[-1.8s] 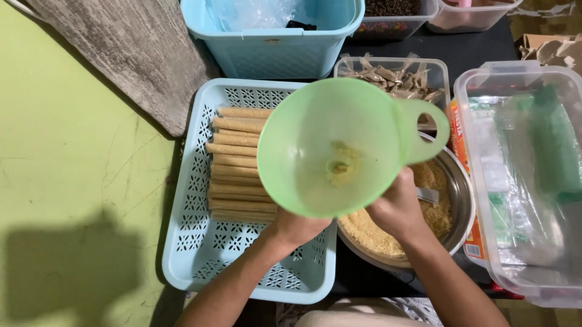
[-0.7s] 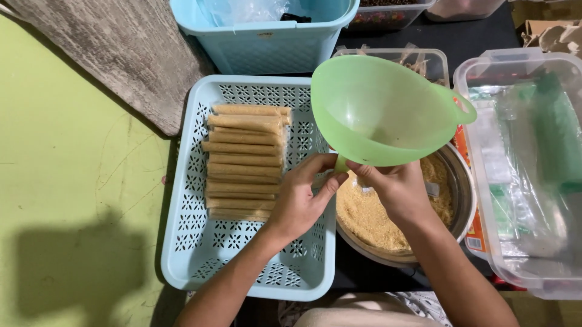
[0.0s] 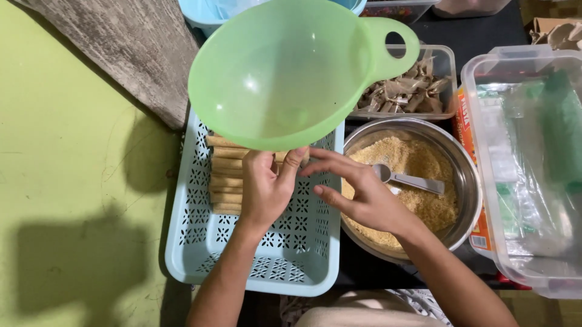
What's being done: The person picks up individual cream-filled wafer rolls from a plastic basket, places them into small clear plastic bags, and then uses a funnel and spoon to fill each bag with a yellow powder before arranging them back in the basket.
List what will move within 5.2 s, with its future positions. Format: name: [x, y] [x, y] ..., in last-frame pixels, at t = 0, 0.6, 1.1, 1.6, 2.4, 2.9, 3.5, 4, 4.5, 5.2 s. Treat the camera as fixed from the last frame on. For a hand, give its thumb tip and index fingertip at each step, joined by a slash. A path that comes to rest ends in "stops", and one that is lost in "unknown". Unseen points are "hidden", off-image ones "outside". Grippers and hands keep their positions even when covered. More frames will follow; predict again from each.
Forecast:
green plastic funnel: [284, 77] [299, 76] [309, 75] [389, 122] [402, 182] [398, 173] stops
narrow plastic bag filled with yellow powder: hidden hidden [311, 184] [321, 182] [337, 178] [337, 167] [334, 153] [328, 151] [327, 147] [314, 155]
left hand: [302, 149]/[304, 134] [300, 151]/[306, 138] [309, 151]/[317, 136] [337, 171]/[341, 162] [342, 180]/[345, 170] [338, 169]/[343, 161] [327, 187]/[329, 155] [321, 182]/[320, 164] [323, 172]/[322, 162] [327, 196]/[304, 123]
right hand: [317, 189]/[300, 172] [322, 190]/[306, 183] [337, 178]/[316, 162] [469, 130]/[470, 131] [439, 159]/[433, 145] [358, 195]/[343, 180] [359, 158]/[342, 141] [361, 140]/[342, 124] [350, 155]/[328, 139] [335, 172]/[322, 147]

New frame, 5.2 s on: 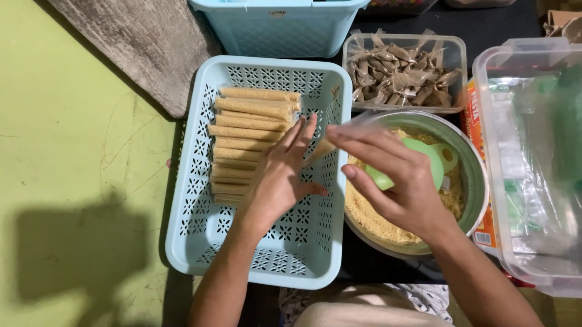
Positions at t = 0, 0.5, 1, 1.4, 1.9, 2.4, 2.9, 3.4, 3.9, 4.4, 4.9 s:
narrow plastic bag filled with yellow powder: [322, 148] [326, 161] [329, 180] [336, 173] [335, 165] [326, 172] [332, 165] [344, 170] [329, 163] [331, 156] [328, 175]
left hand: [332, 191]/[311, 114] [334, 193]/[311, 114] [344, 200]/[319, 116] [342, 199]/[321, 120] [344, 199]/[322, 121] [337, 199]/[324, 122] [339, 199]/[323, 124] [344, 199]/[324, 125] [344, 200]/[326, 125] [339, 198]/[326, 126] [343, 203]/[330, 127]
right hand: [343, 166]/[331, 140] [334, 185]/[320, 162] [352, 196]/[336, 178] [359, 185]/[343, 167] [352, 188]/[348, 152] [338, 196]/[324, 178] [344, 187]/[331, 159] [368, 187]/[362, 154] [335, 201]/[324, 167] [340, 188]/[324, 163] [349, 188]/[331, 167]

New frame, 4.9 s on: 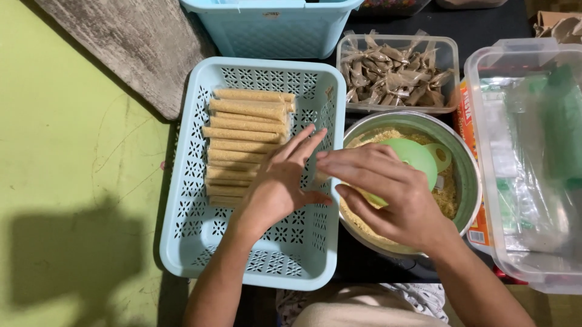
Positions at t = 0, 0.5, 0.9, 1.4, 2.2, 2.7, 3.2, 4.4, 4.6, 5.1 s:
narrow plastic bag filled with yellow powder: [320, 177] [336, 152] [318, 142] [302, 141] [291, 97] [253, 92] [240, 95] [255, 99] stops
left hand: [337, 204]/[322, 129] [331, 168]/[329, 146] [325, 159]/[312, 133] [305, 146]/[297, 125] [304, 135]/[284, 131] [336, 175]/[321, 171] [336, 176]/[317, 174] [339, 171]/[353, 163] [337, 169]/[352, 161] [332, 168]/[349, 161]
right hand: [341, 189]/[323, 169] [390, 137]/[382, 96] [341, 158]/[321, 130] [330, 160]/[310, 166] [331, 131]/[328, 118] [274, 98]/[274, 89] [270, 89]/[262, 92] [478, 136]/[470, 126] [538, 135]/[532, 129] [543, 145]/[537, 142]

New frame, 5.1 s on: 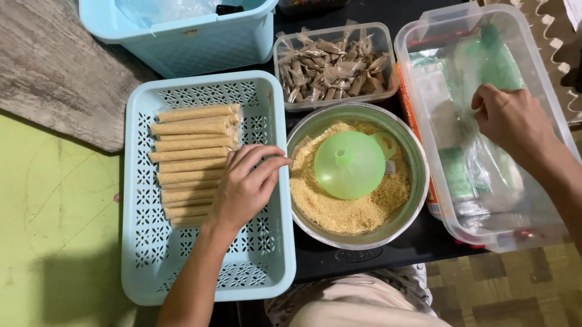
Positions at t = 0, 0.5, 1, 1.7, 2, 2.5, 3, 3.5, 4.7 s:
empty narrow clear plastic bag: hidden hidden hidden [447, 99] [299, 157] [295, 132] [297, 139] [284, 170] [288, 174]
left hand: [276, 168]/[288, 159] [278, 169]/[290, 160] [278, 170]/[289, 160] [286, 172]/[294, 162] [286, 201]/[295, 159] [280, 174]/[279, 164] [261, 175]/[270, 165] [290, 193]/[277, 137] [290, 180]/[287, 168]
right hand: [486, 109]/[481, 108] [487, 106]/[471, 92] [492, 106]/[487, 77] [453, 76]/[428, 65] [325, 168]/[289, 127] [326, 155]/[310, 108] [324, 120]/[353, 83] [293, 169]/[291, 163] [347, 173]/[354, 130]

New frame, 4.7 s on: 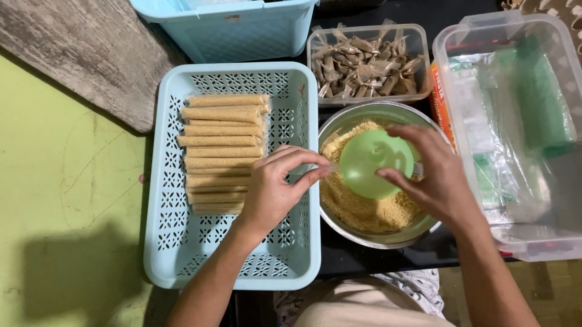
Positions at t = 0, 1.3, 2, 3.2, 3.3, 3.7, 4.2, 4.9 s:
green plastic funnel: [376, 164] [410, 112] [404, 106] [400, 117] [400, 119] [398, 130] [395, 126] [385, 118]
empty narrow clear plastic bag: [327, 169] [326, 169] [324, 170] [313, 165] [313, 165] [317, 163] [321, 163] [313, 162]
left hand: [329, 175]/[327, 163] [332, 180]/[327, 163] [333, 180]/[328, 162] [323, 169]/[320, 152] [322, 168]/[321, 151] [325, 165]/[320, 148] [318, 166]/[322, 151] [320, 163]/[312, 146]
right hand: [380, 173]/[392, 131] [371, 151]/[340, 147] [354, 151]/[335, 149] [356, 148]/[338, 150] [352, 150]/[338, 152] [348, 155]/[332, 154] [338, 155]/[329, 157] [335, 150]/[319, 148]

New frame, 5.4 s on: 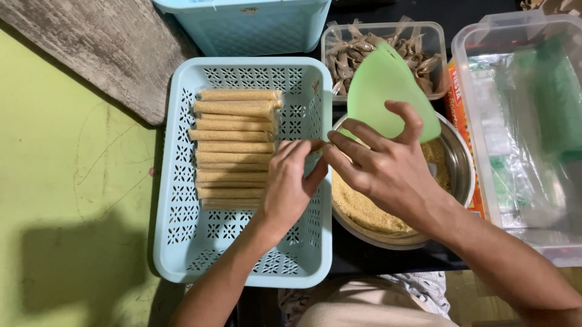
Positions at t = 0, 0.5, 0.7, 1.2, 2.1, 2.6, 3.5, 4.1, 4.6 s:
green plastic funnel: [384, 102] [378, 92] [368, 97] [345, 135] [339, 149] [340, 149] [340, 149] [338, 153] [337, 154]
gray measuring spoon: hidden [387, 161] [387, 161] [393, 146] [401, 126] [404, 176] [390, 165] [400, 176] [411, 172]
left hand: [327, 161]/[324, 145] [328, 156]/[331, 145] [321, 153]/[322, 140] [305, 179]/[303, 164] [294, 169]/[294, 164] [292, 167]/[294, 161] [294, 168]/[294, 161] [284, 165]/[294, 161] [288, 168]/[300, 159]
right hand: [337, 148]/[329, 148] [406, 111]/[446, 61] [403, 131]/[406, 110] [400, 175]/[368, 172] [431, 138]/[419, 117] [451, 167]/[419, 170] [430, 152]/[403, 161] [421, 175]/[407, 171] [429, 169]/[418, 165]

